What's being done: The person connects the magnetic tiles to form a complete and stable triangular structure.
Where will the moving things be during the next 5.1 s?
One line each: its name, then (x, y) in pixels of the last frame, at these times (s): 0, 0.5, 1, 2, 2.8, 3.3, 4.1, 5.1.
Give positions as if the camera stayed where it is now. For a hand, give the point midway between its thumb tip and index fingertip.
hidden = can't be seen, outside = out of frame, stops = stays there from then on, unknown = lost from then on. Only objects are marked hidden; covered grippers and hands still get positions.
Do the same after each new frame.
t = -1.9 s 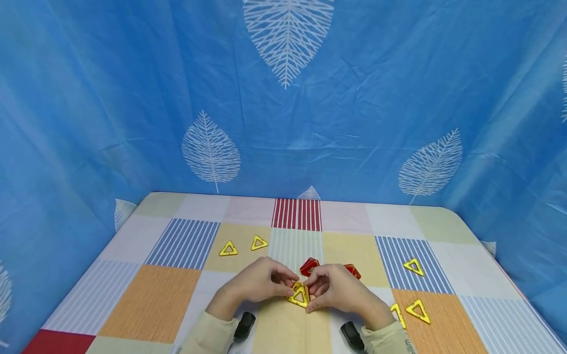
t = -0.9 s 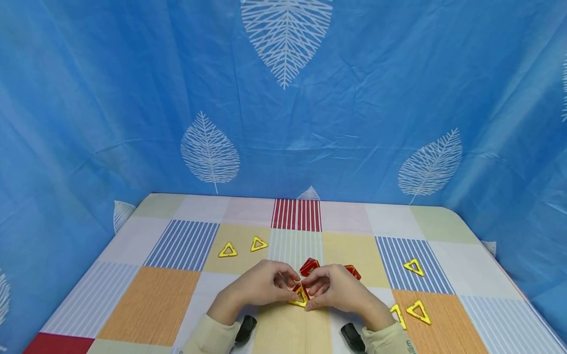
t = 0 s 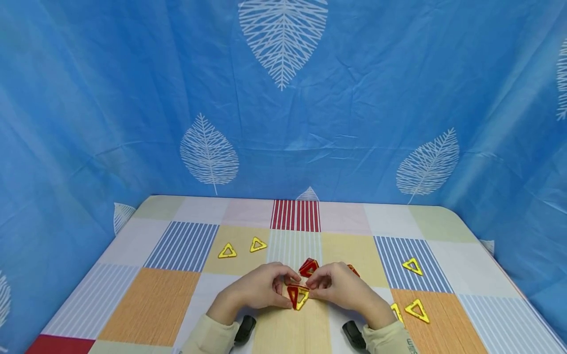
yellow triangle magnetic tile: (413, 266) (413, 266) (413, 266) (413, 266) (413, 266) (415, 259) (405, 254) (398, 248)
right hand: (309, 294) (318, 286) (354, 261) (418, 255) (420, 269) (421, 263) (410, 256) (401, 246)

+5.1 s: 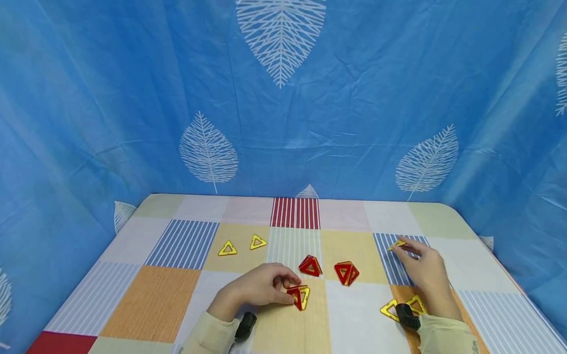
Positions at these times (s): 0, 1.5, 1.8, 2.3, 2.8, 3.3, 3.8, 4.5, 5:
red and yellow magnetic tile assembly: (299, 296) (300, 293) (300, 291) (300, 291) (299, 292) (299, 292) (299, 290) (303, 278) (310, 272)
red magnetic tile pyramid: (310, 266) (310, 266) (310, 266) (310, 266) (310, 266) (310, 266) (310, 266) (311, 257) (316, 252)
yellow triangle magnetic tile: (397, 245) (343, 255) (331, 266) (313, 286) (306, 290) (305, 289) (304, 289) (310, 276) (317, 271)
left hand: (299, 295) (298, 294) (297, 293) (296, 293) (296, 294) (299, 292) (299, 292) (287, 276) (244, 247)
right hand: (401, 243) (344, 255) (331, 266) (312, 287) (307, 291) (304, 295) (299, 295) (304, 281) (311, 275)

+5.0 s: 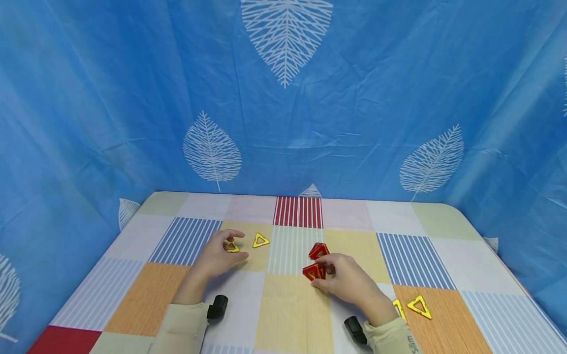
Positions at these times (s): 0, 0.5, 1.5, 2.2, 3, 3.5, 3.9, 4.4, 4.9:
yellow triangle magnetic tile: (231, 247) (233, 250) (251, 252) (283, 272) (292, 286) stops
left hand: (248, 246) (236, 248) (254, 253) (288, 275) (297, 290) (294, 286) (279, 269) (260, 251) (254, 248)
right hand: (314, 275) (315, 275) (315, 276) (316, 275) (318, 269) (313, 263) (296, 275) (290, 287) (290, 288)

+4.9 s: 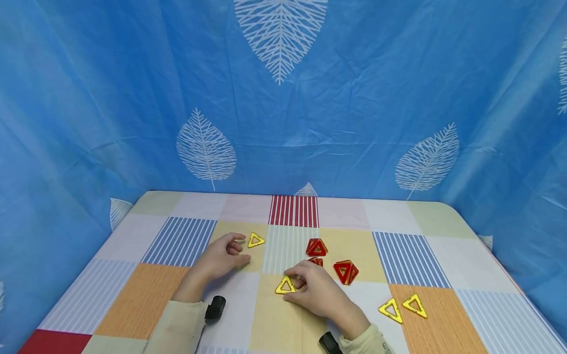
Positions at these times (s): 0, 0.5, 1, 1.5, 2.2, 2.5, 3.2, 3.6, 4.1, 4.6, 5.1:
yellow triangle magnetic tile: (255, 241) (255, 240) (256, 242) (259, 249) (274, 277) (277, 281) stops
left hand: (249, 248) (255, 241) (256, 243) (262, 249) (277, 279) (281, 282) (284, 286) stops
right hand: (285, 288) (284, 289) (284, 289) (285, 287) (286, 290) (286, 290) (286, 292) (286, 292) (290, 291) (318, 271) (355, 260)

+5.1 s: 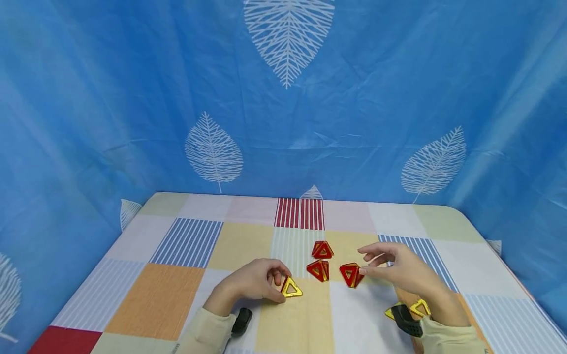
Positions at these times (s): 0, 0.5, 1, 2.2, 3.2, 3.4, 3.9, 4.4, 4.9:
yellow triangle magnetic tile: (421, 309) (421, 309) (421, 309) (419, 292) (374, 288) (361, 288) (339, 292) (320, 294) (311, 291)
right hand: (361, 262) (409, 280) (426, 306) (425, 299) (380, 290) (366, 291) (342, 296) (321, 297) (311, 293)

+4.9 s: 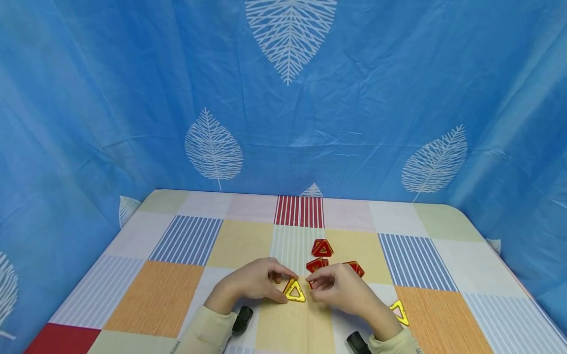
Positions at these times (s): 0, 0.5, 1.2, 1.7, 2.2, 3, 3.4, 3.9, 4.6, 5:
yellow triangle magnetic tile: (311, 289) (302, 287) (300, 285) stops
right hand: (311, 291) (300, 288) (299, 291) (300, 296) (303, 291) (309, 290) (351, 293) (403, 305) (405, 318) (403, 314)

